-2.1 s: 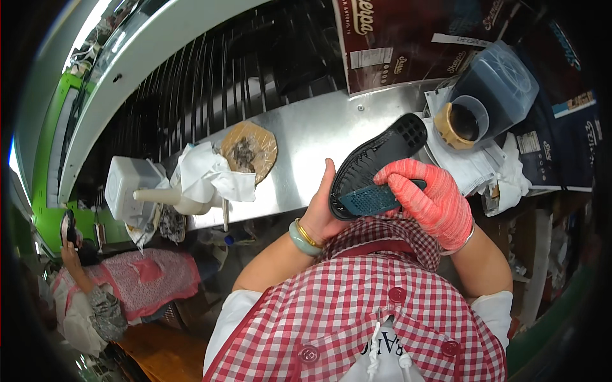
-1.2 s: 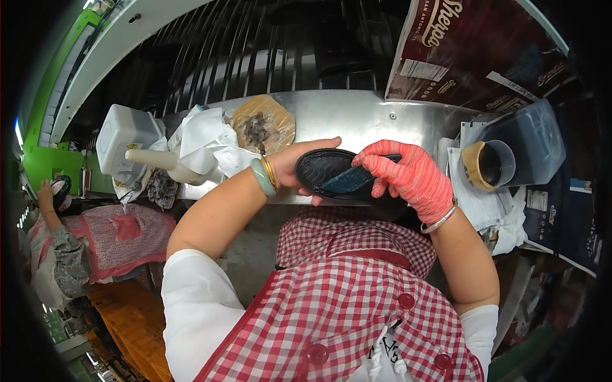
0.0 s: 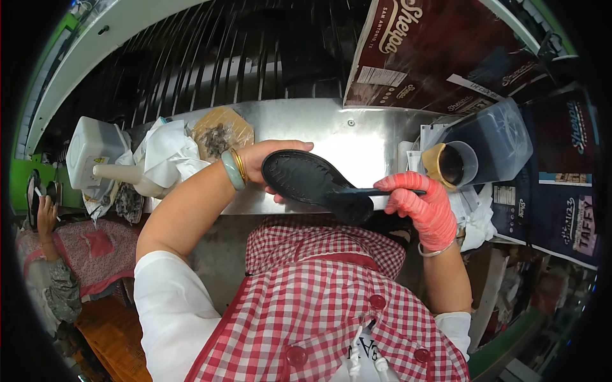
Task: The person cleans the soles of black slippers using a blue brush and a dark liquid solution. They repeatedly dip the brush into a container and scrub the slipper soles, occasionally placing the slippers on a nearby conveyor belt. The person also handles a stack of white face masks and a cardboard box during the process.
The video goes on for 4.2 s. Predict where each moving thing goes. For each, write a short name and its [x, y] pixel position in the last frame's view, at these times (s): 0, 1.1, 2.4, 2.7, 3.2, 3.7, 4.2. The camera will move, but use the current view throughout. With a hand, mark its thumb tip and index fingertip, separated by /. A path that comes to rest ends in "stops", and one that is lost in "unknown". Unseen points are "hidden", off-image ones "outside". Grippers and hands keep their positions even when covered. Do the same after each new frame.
black rubber sole: [316, 183] [346, 158] outside outside stops
black rubber sole: hidden outside outside outside outside outside [347, 171]
blue brush: [373, 192] [404, 174] [514, 218] [509, 222] [500, 200] [492, 181] [465, 175]
left hand: [309, 143]/[312, 184] [321, 189]/[347, 166] unknown
right hand: [391, 196]/[382, 188] [392, 225]/[402, 212] [495, 265]/[506, 254] [489, 264]/[502, 254] [468, 242]/[493, 243] [513, 202]/[504, 189] [484, 175]/[478, 171]

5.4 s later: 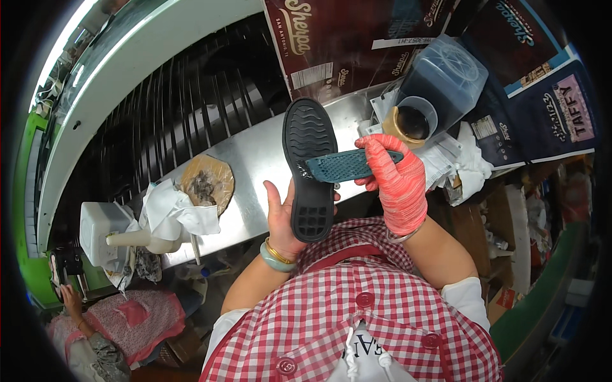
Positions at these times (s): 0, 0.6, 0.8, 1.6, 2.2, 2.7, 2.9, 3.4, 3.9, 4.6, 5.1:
black rubber sole: [309, 167] [298, 155] [298, 157] [321, 205] [311, 226] [320, 224] [310, 167] [301, 177] [312, 169] [317, 175] [322, 176]
blue brush: [346, 165] [333, 189] [331, 195] [323, 217] [304, 224] [345, 217] [393, 165] [423, 126] [371, 174] [345, 169] [355, 141]
left hand: [261, 184]/[312, 166] [260, 171]/[304, 151] [259, 170]/[305, 150] [287, 166]/[341, 181] [299, 170]/[337, 197] [298, 174]/[333, 212] [280, 163]/[306, 156] [269, 197]/[301, 191] [279, 193]/[315, 181] [286, 205]/[327, 187] [292, 215]/[329, 195]
right hand: [373, 144]/[361, 144] [357, 168]/[347, 169] [354, 174]/[345, 174] [330, 191]/[326, 196] [300, 204]/[304, 207] [356, 199]/[353, 202] [428, 146]/[415, 146] [439, 115]/[434, 115] [405, 149]/[388, 150] [372, 158]/[358, 154] [382, 129]/[367, 129]

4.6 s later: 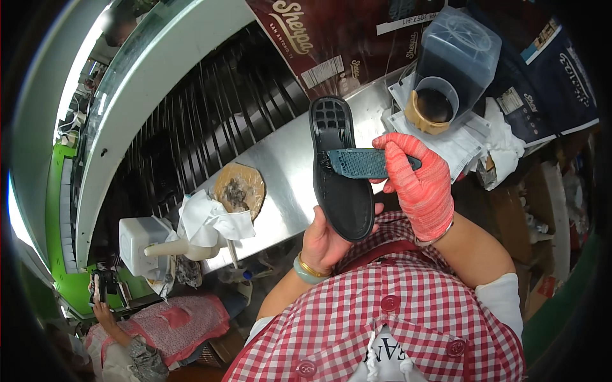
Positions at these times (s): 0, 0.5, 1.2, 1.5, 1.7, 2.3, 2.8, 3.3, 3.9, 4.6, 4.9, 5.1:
black rubber sole: [339, 172] [342, 173] [340, 169] [349, 180] [334, 201] [310, 198] [320, 193] [323, 191] [325, 185] [340, 158] [347, 146] [344, 147]
blue brush: [363, 163] [370, 133] [352, 207] [329, 217] [314, 215] [293, 197] [309, 187] [336, 184] [359, 162] [366, 124] [345, 127] [327, 144]
left hand: [312, 205]/[353, 182] [319, 215]/[356, 191] [303, 195]/[342, 182] [296, 193]/[334, 188] [294, 191]/[331, 193] [281, 168]/[309, 190] [283, 164]/[304, 191] [282, 162]/[299, 193] [278, 167]/[305, 187] [300, 177]/[326, 157] [316, 176]/[327, 148] [315, 175]/[327, 147]
right hand: [389, 148]/[376, 146] [395, 117]/[381, 119] [371, 186]/[361, 188] [338, 193]/[333, 198] [316, 191]/[318, 200] [296, 176]/[299, 183] [310, 166]/[313, 171] [348, 163]/[345, 169] [382, 141]/[374, 144] [385, 139]/[383, 113] [372, 145]/[362, 124] [355, 173]/[338, 158]

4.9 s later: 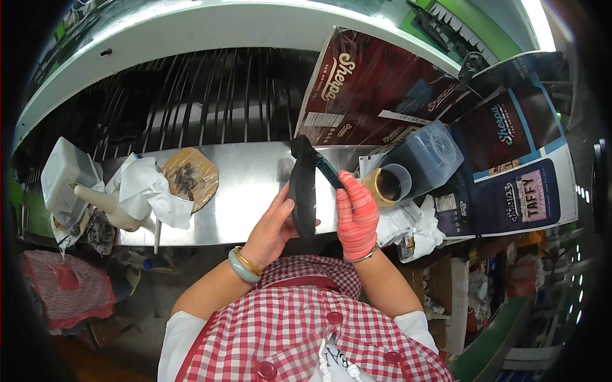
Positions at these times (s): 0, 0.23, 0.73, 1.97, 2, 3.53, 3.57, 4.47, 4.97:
black rubber sole: [303, 186] [300, 185] [296, 184] [390, 15] stops
black rubber sole: hidden hidden hidden hidden hidden [86, 28] [85, 30] [92, 17] [144, 40]
blue brush: [328, 172] [307, 178] [303, 201] [413, 195] [412, 195] [351, 187] [349, 186] [297, 214] [332, 219]
left hand: [290, 200]/[299, 181] [290, 198]/[299, 179] [283, 197]/[295, 181] [302, 108]/[312, 94] [291, 113]/[302, 99] [77, 47]/[69, 45] [76, 48]/[68, 46] [65, 41]/[65, 46] [81, 122]/[80, 101]
right hand: [341, 195]/[343, 177] [317, 211]/[314, 193] [323, 230]/[318, 214] [430, 223]/[433, 210] [428, 222]/[431, 209] [386, 193]/[378, 191] [383, 191]/[375, 189] [329, 214]/[319, 209] [365, 233]/[356, 224]

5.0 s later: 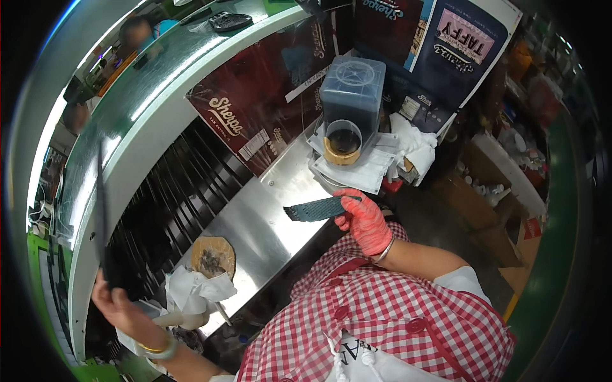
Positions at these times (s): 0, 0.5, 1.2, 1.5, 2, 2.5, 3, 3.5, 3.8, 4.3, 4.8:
black rubber sole: [103, 224] [256, 240] [251, 254] [259, 260] stops
blue brush: [316, 209] [280, 218] [260, 241] [271, 242] stops
translucent liquid container with cup: [350, 105] [350, 105] [350, 105] [350, 105] [346, 104] [349, 102] [343, 95] [289, 163] [277, 174] [286, 179] [277, 188]
left hand: [115, 289]/[104, 279] [281, 266]/[254, 264] [275, 280]/[244, 278] [256, 288]/[228, 277] [314, 78]/[317, 89] [329, 72]/[332, 82] [322, 69]/[327, 76] [262, 140]/[266, 142] [246, 157]/[258, 159] [263, 183]/[262, 175] [261, 204]/[259, 195]
right hand: [346, 199]/[337, 197] [302, 212]/[295, 207] [268, 234]/[265, 232] [301, 220]/[293, 208] [372, 98]/[380, 85] [372, 86]/[380, 83] [369, 83]/[379, 74] [312, 148]/[327, 127] [297, 149]/[304, 133] [304, 154]/[294, 138] [291, 164]/[290, 149]

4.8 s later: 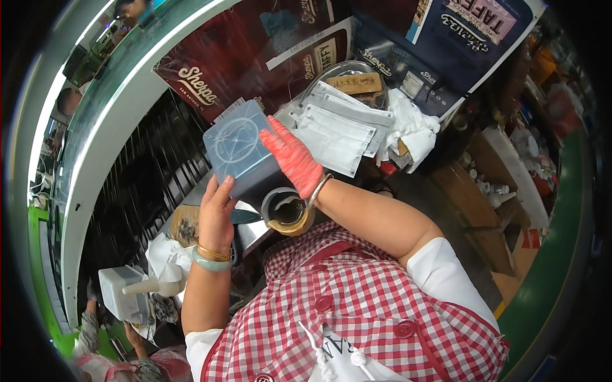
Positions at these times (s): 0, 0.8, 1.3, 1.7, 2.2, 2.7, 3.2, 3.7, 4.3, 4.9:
wooden block: [354, 84] [354, 84] [354, 84] [355, 86] [347, 60] [345, 73] [419, 208] [422, 208] [409, 159] hidden
cardboard sheet: hidden [435, 128] [426, 131] [446, 139] [475, 168] [422, 170] [489, 193] [468, 175] [485, 175] [448, 163]
left hand: [227, 178]/[230, 167] [281, 161]/[272, 128] [338, 110]/[332, 92] [342, 95]/[335, 74] [334, 73]/[330, 58] [347, 81]/[341, 79] [427, 215]/[419, 210] [418, 223]/[420, 204] [389, 166]/[390, 164] [344, 153]/[342, 141]
right hand: [263, 136]/[268, 119] [440, 158]/[441, 153] [418, 137]/[417, 143] [452, 156]/[451, 159] [486, 210]/[482, 203] [462, 202]/[459, 192] [469, 217]/[463, 209] [445, 205]/[436, 194] [459, 201]/[454, 187] [424, 227]/[423, 214]

